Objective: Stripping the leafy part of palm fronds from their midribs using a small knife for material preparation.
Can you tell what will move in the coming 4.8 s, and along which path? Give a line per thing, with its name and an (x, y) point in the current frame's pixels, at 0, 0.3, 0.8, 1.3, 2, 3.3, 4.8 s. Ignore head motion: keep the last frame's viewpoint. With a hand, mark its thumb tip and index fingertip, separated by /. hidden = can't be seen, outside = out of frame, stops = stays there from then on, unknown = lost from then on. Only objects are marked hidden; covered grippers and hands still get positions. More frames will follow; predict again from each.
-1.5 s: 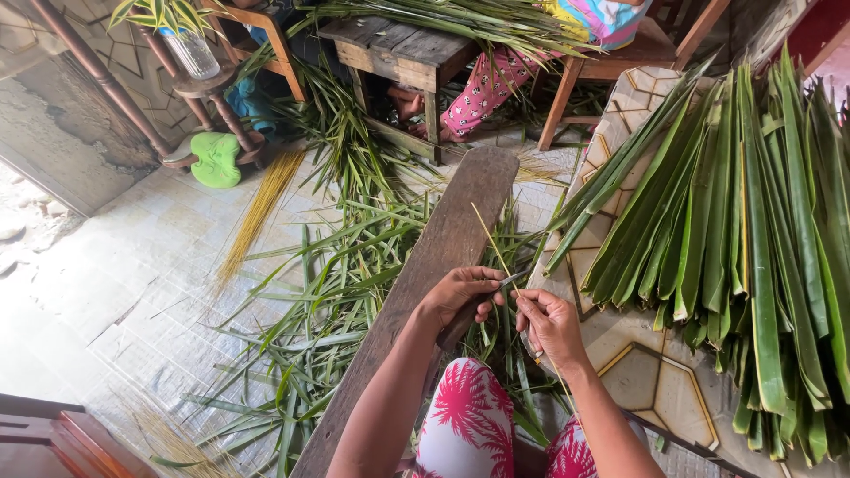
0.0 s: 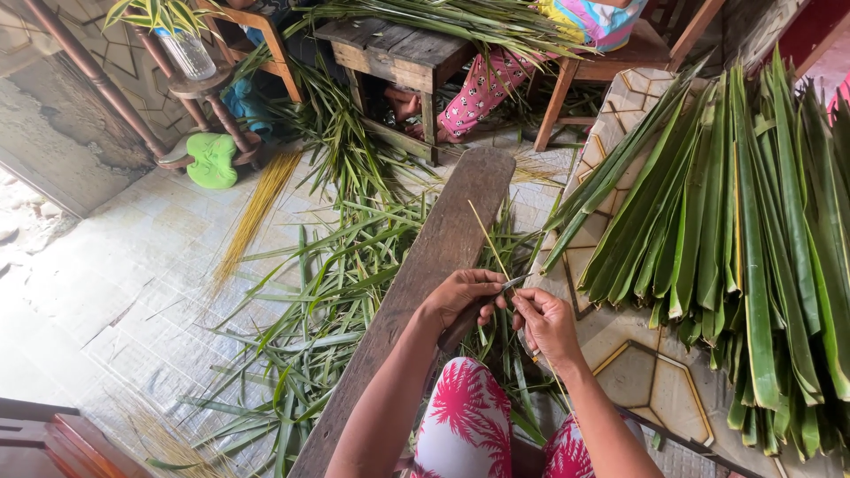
small knife with dark handle: (475, 305) (476, 306) (471, 303) (469, 301) (448, 290) (449, 298) (404, 262)
left hand: (500, 288)/(505, 281) (500, 287)/(504, 281) (495, 281)/(500, 275) (493, 279)/(499, 272) (466, 264)/(470, 256) (472, 272)/(478, 263) (417, 255)/(418, 238)

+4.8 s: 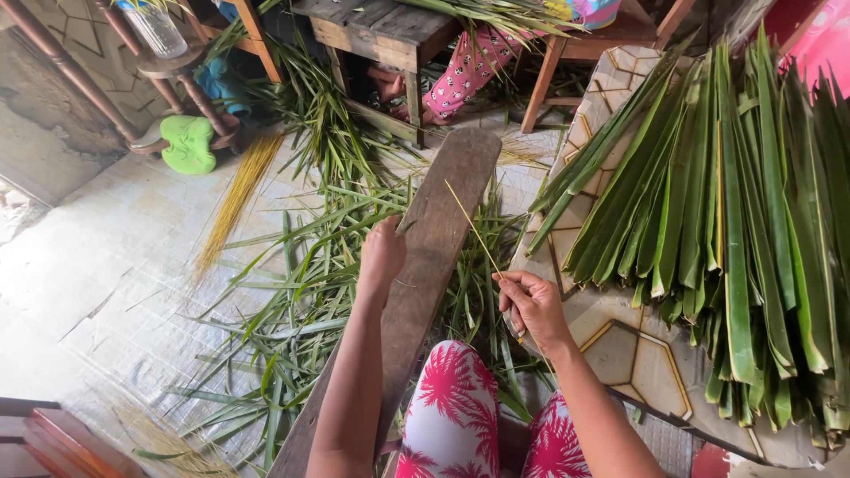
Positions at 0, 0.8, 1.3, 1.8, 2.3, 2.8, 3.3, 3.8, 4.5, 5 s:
small knife with dark handle: (390, 246) (446, 280) (398, 257) (439, 281) (439, 280) (391, 248) (458, 293) (416, 270) (401, 266) (404, 268)
left hand: (403, 238)/(404, 221) (465, 248)/(470, 242) (402, 217)/(405, 208) (462, 250)/(470, 238) (462, 249)/(469, 239) (390, 212)/(391, 199) (485, 267)/(494, 258) (432, 235)/(439, 224) (414, 226)/(418, 216) (423, 232)/(431, 218)

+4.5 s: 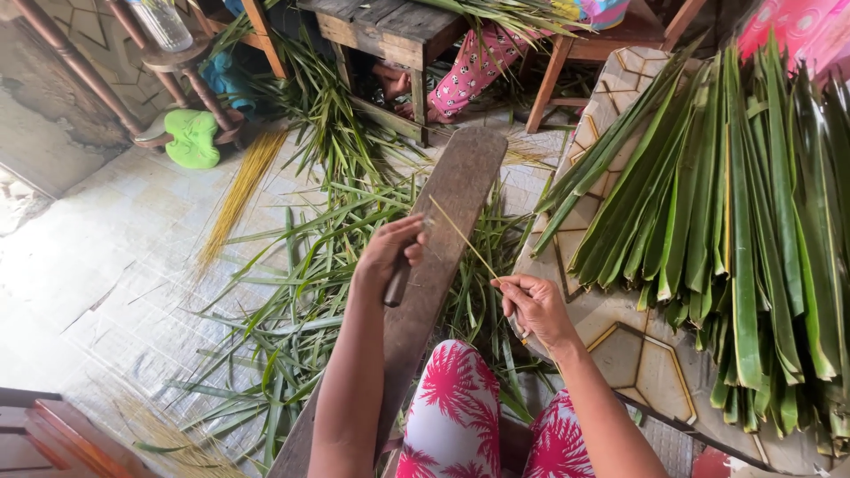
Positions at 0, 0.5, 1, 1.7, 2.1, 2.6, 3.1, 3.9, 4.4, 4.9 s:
small knife with dark handle: (402, 264) (406, 267) (422, 273) (377, 255) (387, 256) (427, 267) (375, 267) (156, 474) outside (245, 339)
thin yellow palm midrib: (497, 279) (493, 282) (495, 280) (494, 287) (498, 275) (498, 277) (483, 265) (126, 402) hidden hidden
left hand: (416, 225)/(420, 215) (425, 231)/(433, 217) (443, 238)/(451, 230) (381, 226)/(380, 213) (411, 225)/(383, 186) (464, 253)/(475, 233) (411, 243)/(406, 239) (143, 451)/(153, 457) (155, 467)/outside (243, 298)/(251, 293)
right hand: (502, 285)/(492, 282) (499, 289)/(490, 285) (500, 288)/(492, 282) (497, 295)/(490, 288) (500, 283)/(493, 278) (497, 282)/(493, 278) (524, 288)/(518, 289) (541, 301)/(536, 307) (510, 319)/(511, 321) (554, 283)/(553, 281)

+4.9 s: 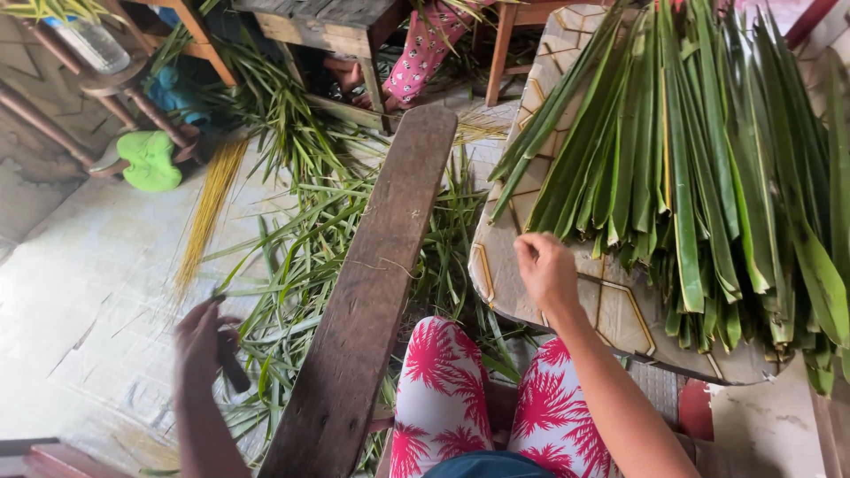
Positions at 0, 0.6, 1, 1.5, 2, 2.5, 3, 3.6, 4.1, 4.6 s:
small knife with dark handle: (224, 348) (431, 314) (432, 314) (434, 314) (434, 313) (434, 309) (432, 296) (427, 293) (399, 269) (394, 269)
long green palm leaflet: (574, 139) (574, 139) (581, 125) (593, 120) (603, 125) (622, 109) (374, 119) (353, 138) (311, 171) (329, 199)
left hand: (216, 308)/(224, 302) (451, 282)/(461, 283) (455, 282)/(462, 284) (459, 282)/(465, 283) (457, 283)/(463, 283) (454, 275)/(465, 272) (438, 258)/(450, 246) (428, 253)/(437, 247) (406, 231)/(408, 244) (402, 233)/(400, 244)
right hand: (515, 247)/(514, 245) (533, 200)/(556, 207) (538, 203)/(545, 215) (590, 180)/(596, 191) (607, 202)/(595, 196) (575, 212)/(576, 192) (476, 242)/(478, 252) (453, 252)/(449, 251) (426, 259)/(428, 267) (436, 265)/(442, 274)

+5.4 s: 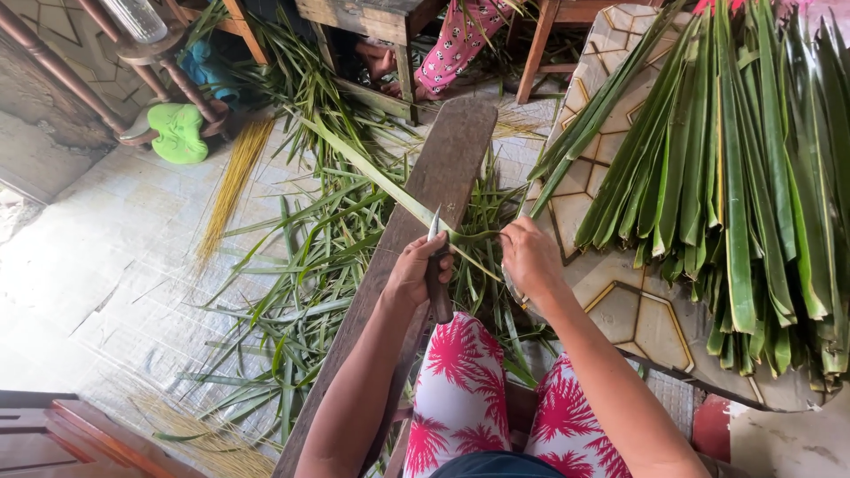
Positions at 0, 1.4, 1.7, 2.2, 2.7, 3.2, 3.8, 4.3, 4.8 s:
small knife with dark handle: (436, 268) (441, 269) (445, 273) (456, 293) (456, 294) (433, 277) (395, 268) (367, 255) (345, 236)
long green palm leaflet: (392, 189) (337, 161) (349, 195) (387, 190) (380, 196) (371, 203) (362, 208) (407, 227) (419, 224)
left hand: (445, 232)/(446, 241) (458, 235)/(455, 250) (459, 236)/(460, 248) (473, 258)/(476, 260) (468, 258)/(473, 251) (438, 242)/(446, 240) (397, 233)/(402, 231) (368, 219)/(373, 218) (345, 202)/(345, 205)
right hand: (499, 243)/(498, 244) (485, 247)/(485, 247) (489, 244)/(491, 240) (500, 238)/(502, 235) (493, 258)/(492, 253) (498, 269)/(498, 262) (518, 288)/(512, 278) (566, 291)/(553, 282) (611, 307)/(597, 291)

